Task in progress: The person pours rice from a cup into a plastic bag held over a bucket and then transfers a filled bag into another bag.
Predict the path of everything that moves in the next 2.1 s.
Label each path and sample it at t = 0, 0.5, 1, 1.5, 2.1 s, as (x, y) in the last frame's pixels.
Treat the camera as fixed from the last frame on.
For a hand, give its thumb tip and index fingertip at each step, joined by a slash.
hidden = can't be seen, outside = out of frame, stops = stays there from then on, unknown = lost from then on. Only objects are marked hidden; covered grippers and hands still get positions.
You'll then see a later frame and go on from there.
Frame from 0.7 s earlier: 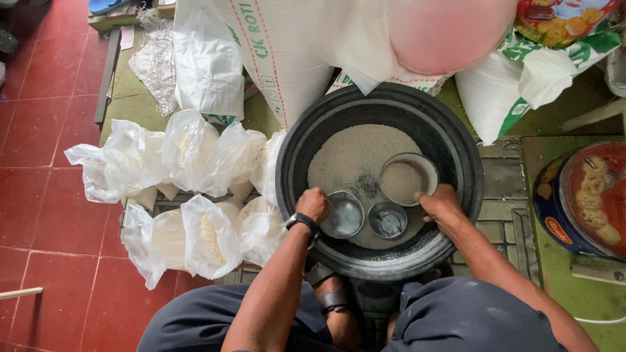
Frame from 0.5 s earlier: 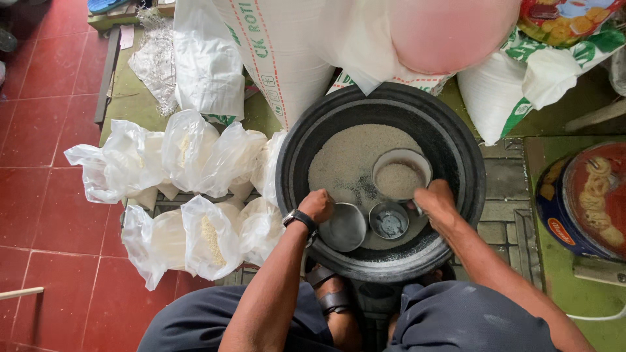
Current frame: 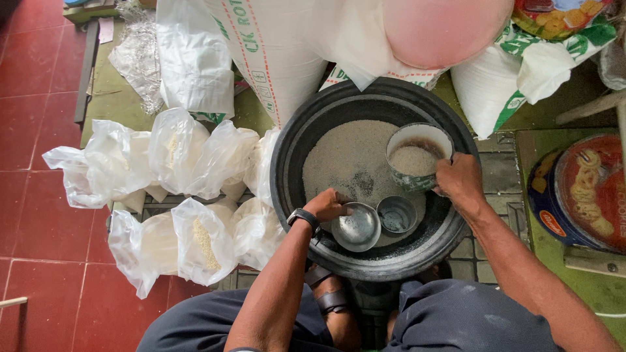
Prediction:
wide silver metal measuring cup: (356, 227) (338, 222) (356, 224) stops
left hand: (355, 211)/(349, 209) (324, 203)/(321, 206) (318, 184)/(317, 190) (339, 175)/(312, 159) (353, 141)/(333, 129)
right hand: (443, 161)/(441, 166) (437, 158)/(436, 168) (426, 149)/(436, 154) (440, 154)/(444, 169) (453, 172)/(454, 179)

